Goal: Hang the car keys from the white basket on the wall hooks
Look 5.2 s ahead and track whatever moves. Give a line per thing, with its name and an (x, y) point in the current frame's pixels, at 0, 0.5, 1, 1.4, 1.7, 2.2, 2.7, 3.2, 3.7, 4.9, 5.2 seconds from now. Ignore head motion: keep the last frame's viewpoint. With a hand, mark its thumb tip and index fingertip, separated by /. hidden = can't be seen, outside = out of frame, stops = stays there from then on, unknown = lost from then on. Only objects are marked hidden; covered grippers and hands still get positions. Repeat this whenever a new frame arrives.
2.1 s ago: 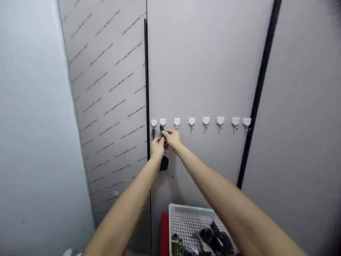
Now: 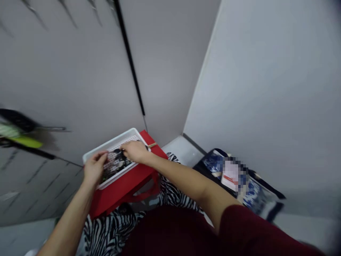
round-headed keys on silver clip: hidden hidden hidden hidden hidden hidden (114, 148) (113, 149) (110, 151) (94, 155) (77, 140)
left hand: (108, 154)/(109, 153) (115, 168)/(117, 162) (109, 167)/(112, 157) (109, 166)/(112, 158) (110, 165)/(113, 155) (111, 161)/(110, 154) (103, 160)/(105, 156) (99, 162)/(102, 158) (93, 161)/(96, 157) (72, 150)/(73, 139) (26, 132)/(35, 119)
right hand: (125, 152)/(122, 151) (127, 139)/(126, 138) (118, 158)/(117, 153) (114, 146)/(114, 147) (117, 146)/(114, 144) (108, 145)/(110, 146) (109, 138)/(113, 140) (112, 134)/(115, 134) (115, 147)/(115, 146) (88, 145)/(88, 145) (42, 138)/(48, 139)

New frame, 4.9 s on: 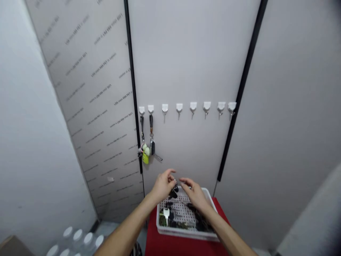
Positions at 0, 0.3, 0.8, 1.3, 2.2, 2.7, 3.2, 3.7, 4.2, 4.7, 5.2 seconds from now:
round-headed keys on silver clip: (174, 191) (174, 175) (167, 128) (165, 129) stops
key ring bunch on silver clip: hidden hidden hidden hidden (207, 219) (200, 210) (190, 200) (184, 195) (182, 133) (179, 133) (178, 132)
left hand: (173, 181)/(176, 173) (171, 162)/(176, 157) (163, 128)/(164, 124) (162, 137)/(163, 132) (191, 223)/(194, 220) (194, 219)/(194, 209) (180, 191)/(181, 191) (182, 179)/(184, 182) (180, 138)/(181, 133) (180, 135)/(180, 131) (182, 196)/(183, 190)
right hand: (181, 184)/(178, 182) (171, 167)/(169, 168) (163, 116)/(162, 118) (166, 124)/(167, 123) (217, 227)/(205, 219) (202, 200)/(200, 201) (192, 196)/(191, 196) (183, 187)/(181, 188) (179, 123)/(179, 127) (178, 122)/(177, 125) (196, 193)/(192, 192)

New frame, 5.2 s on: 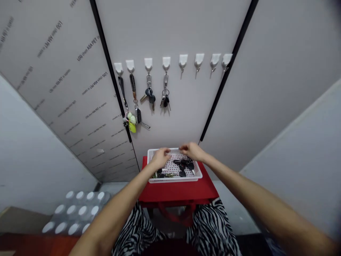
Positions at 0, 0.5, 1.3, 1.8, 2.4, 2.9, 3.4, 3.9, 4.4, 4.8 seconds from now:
pair of black oval car keys: hidden hidden (178, 165) (177, 165) (176, 143) (179, 81) (181, 84) stops
bunch of black-headed keys: hidden hidden hidden hidden hidden hidden hidden (186, 160) (185, 159) (176, 158)
left hand: (170, 155)/(170, 151) (172, 170)/(174, 168) (172, 169)/(174, 168) (172, 169)/(174, 168) (173, 142)/(175, 140) (175, 86)/(175, 81) (176, 96)/(177, 91) (176, 161)/(177, 157) (176, 169)/(177, 165) (177, 164)/(179, 159)
right hand: (182, 151)/(179, 151) (183, 165)/(179, 164) (182, 167)/(179, 168) (182, 166)/(183, 168) (177, 135)/(178, 138) (183, 68)/(184, 71) (187, 75)/(185, 78) (190, 163)/(186, 163) (185, 157)/(185, 160) (179, 151)/(179, 153)

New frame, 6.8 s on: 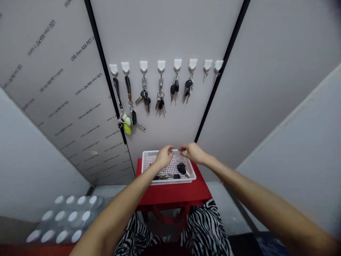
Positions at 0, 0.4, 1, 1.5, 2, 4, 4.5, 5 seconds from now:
large black car keys on ring: (182, 169) (180, 169) (176, 166) (169, 166) (181, 138) (203, 87) stops
left hand: (172, 154)/(174, 148) (170, 170)/(173, 167) (170, 169)/(172, 162) (166, 161)/(169, 162) (177, 138)/(178, 135) (166, 178)/(170, 175) (154, 166)/(158, 162) (154, 165)/(158, 161)
right hand: (182, 152)/(179, 152) (179, 168)/(179, 167) (177, 161)/(176, 164) (170, 162)/(168, 162) (183, 132)/(182, 136) unknown

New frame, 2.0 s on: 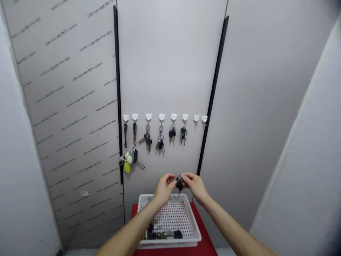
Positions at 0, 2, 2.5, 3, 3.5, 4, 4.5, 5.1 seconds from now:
large black car keys on ring: (180, 183) (195, 134) stops
small bunch of black and silver keys: hidden hidden (151, 213) (153, 210) (167, 200) (168, 197) (195, 148) (205, 131)
left hand: (175, 182)/(176, 178) (164, 236)/(169, 231) (151, 217)/(155, 210) (150, 215)/(156, 210) (165, 198)/(164, 193) (164, 194)/(164, 190) (195, 156)/(195, 146) (207, 140)/(208, 131)

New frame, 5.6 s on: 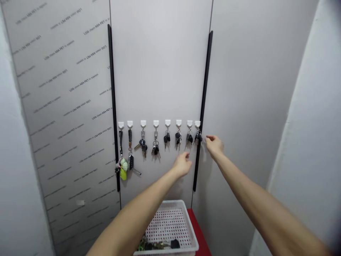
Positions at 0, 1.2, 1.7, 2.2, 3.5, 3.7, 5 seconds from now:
keychain with black strap and neon green tag: (122, 160) (122, 160) (122, 148) (126, 158) (125, 161) (120, 164) (133, 184)
black car key fob with leather strap: (131, 154) (131, 154) (131, 154) (132, 156) (132, 155) (130, 152) (144, 170)
round-headed keys on silver clip: (142, 144) (142, 144) (142, 144) (140, 141) (136, 159) (133, 164) (149, 182)
left hand: (190, 165)/(191, 156) (154, 159)/(144, 139) (126, 153)/(116, 146) (125, 149)/(126, 146) (131, 138)/(129, 141) (130, 138)/(127, 140) (137, 156)/(138, 162)
right hand: (206, 140)/(205, 138) (155, 156)/(165, 136) (148, 145)/(150, 140) (139, 141)/(140, 141) (130, 154)/(129, 149) (127, 159)/(124, 157) (147, 173)/(146, 181)

